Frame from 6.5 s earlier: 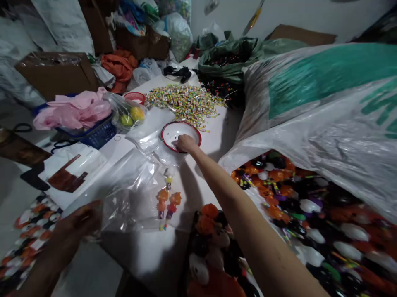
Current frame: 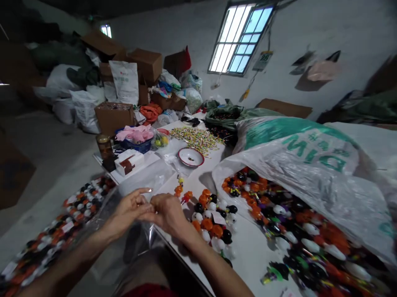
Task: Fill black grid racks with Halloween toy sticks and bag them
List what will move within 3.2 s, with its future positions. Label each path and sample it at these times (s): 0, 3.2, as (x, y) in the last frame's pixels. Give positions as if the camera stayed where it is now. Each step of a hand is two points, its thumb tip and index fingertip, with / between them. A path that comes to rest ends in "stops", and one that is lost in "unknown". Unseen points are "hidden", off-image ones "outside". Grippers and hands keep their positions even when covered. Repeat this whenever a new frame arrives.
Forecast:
clear plastic bag: (133, 231) (207, 237)
black grid rack filled with toy sticks: (213, 221) (202, 260)
left hand: (154, 203)/(153, 192) (179, 225)/(184, 223)
right hand: (139, 213)/(156, 213) (233, 262)/(234, 263)

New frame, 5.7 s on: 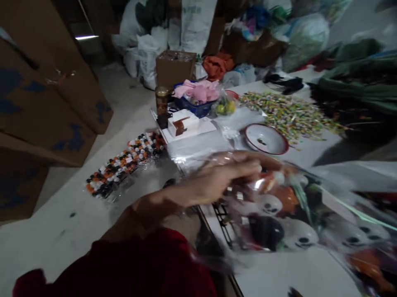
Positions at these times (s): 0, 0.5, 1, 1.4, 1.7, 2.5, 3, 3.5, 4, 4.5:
clear plastic bag: (292, 214) (107, 185) (107, 178) (108, 174) (108, 174) hidden hidden hidden hidden hidden
black grid rack filled with toy sticks: (295, 219) (105, 187) (104, 177) (103, 172) (103, 172) hidden hidden hidden hidden hidden
left hand: (271, 169)/(287, 176) (116, 169)/(118, 171) unknown

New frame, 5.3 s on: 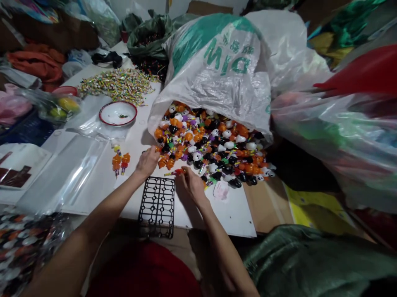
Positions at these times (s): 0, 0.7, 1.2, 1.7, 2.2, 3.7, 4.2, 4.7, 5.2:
black plastic grid rack: (157, 206) (157, 206) (159, 206) (166, 201) (161, 208) (149, 208) (149, 201) (151, 196) (151, 196)
black-headed toy stick: hidden (143, 165) (156, 173) (166, 163) (151, 174) (138, 173) (134, 169) (134, 164) (134, 164)
orange pumpkin toy stick: (178, 172) (180, 170) (180, 178) (176, 169) (161, 177) (140, 164) stops
orange pumpkin toy stick: (116, 162) (116, 162) (116, 162) (116, 162) (116, 162) (116, 162) (116, 162) (117, 163) (100, 156)
orange pumpkin toy stick: hidden hidden hidden hidden hidden hidden (165, 161) (155, 152) (177, 168)
left hand: (157, 156)/(160, 156) (151, 173)/(149, 170) (151, 177)/(155, 175) (160, 169)/(161, 168) (153, 180)/(152, 179) (144, 181)/(144, 180) (139, 176)/(140, 175) (126, 171)/(126, 168) (110, 166)/(106, 166)
right hand: (181, 173)/(180, 168) (177, 179)/(179, 179) (169, 180)/(172, 175) (166, 171)/(167, 175) (161, 181)/(159, 180) unknown

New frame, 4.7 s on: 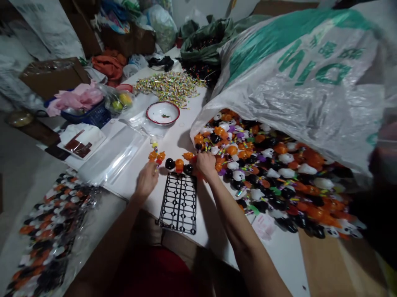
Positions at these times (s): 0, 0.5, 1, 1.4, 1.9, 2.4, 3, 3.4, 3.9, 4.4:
black plastic grid rack: (179, 201) (179, 201) (179, 201) (179, 201) (179, 201) (174, 209) (176, 200) (177, 207) stops
orange pumpkin toy stick: (153, 158) (141, 148) (162, 176) (173, 178) hidden hidden hidden hidden hidden hidden
orange pumpkin toy stick: (190, 157) (215, 182) (202, 168) (198, 172) stops
white ghost toy stick: (154, 144) (154, 144) (154, 144) (154, 144) (154, 144) (154, 144) (157, 136) (192, 189) (185, 188) (176, 187)
left hand: (158, 168)/(159, 165) (147, 159)/(143, 158) (169, 179)/(168, 176) (171, 181)/(170, 181) (174, 170)/(170, 154) (177, 177)/(179, 167) (173, 171)/(177, 164) (172, 170)/(175, 164) (176, 174)/(176, 164) (174, 176)/(175, 175)
right hand: (200, 157)/(199, 158) (200, 179)/(200, 182) (197, 178)/(195, 174) (203, 166)/(202, 161) (201, 188)/(201, 186) (179, 182)/(175, 176) (163, 141)/(164, 140) (182, 189)/(182, 189) (174, 187)/(175, 187) (174, 190)/(173, 187)

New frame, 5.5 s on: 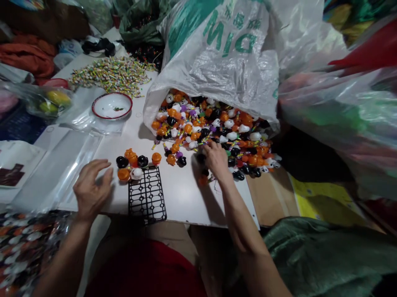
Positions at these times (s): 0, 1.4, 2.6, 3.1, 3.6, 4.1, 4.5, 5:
black plastic grid rack: (147, 195) (141, 199) (139, 198) (135, 198) (140, 195) (137, 197) (133, 195) (129, 193)
orange pumpkin toy stick: (171, 159) (171, 159) (160, 175) (140, 172) (132, 164) stops
white ghost toy stick: hidden hidden hidden hidden hidden (152, 171) (147, 173) (161, 180)
left hand: (113, 172)/(113, 168) (137, 178)/(138, 176) (138, 172)/(142, 169) (136, 171)/(139, 168) (144, 170)/(142, 163) (143, 172)/(140, 162) (143, 169)/(147, 167) (155, 191)/(161, 186)
right hand: (205, 155)/(200, 152) (162, 180)/(159, 181) (151, 179)/(152, 179) (142, 180)/(139, 178) (184, 142)/(182, 143) (149, 171)/(148, 170) (156, 168)/(153, 164) (164, 185)/(165, 183)

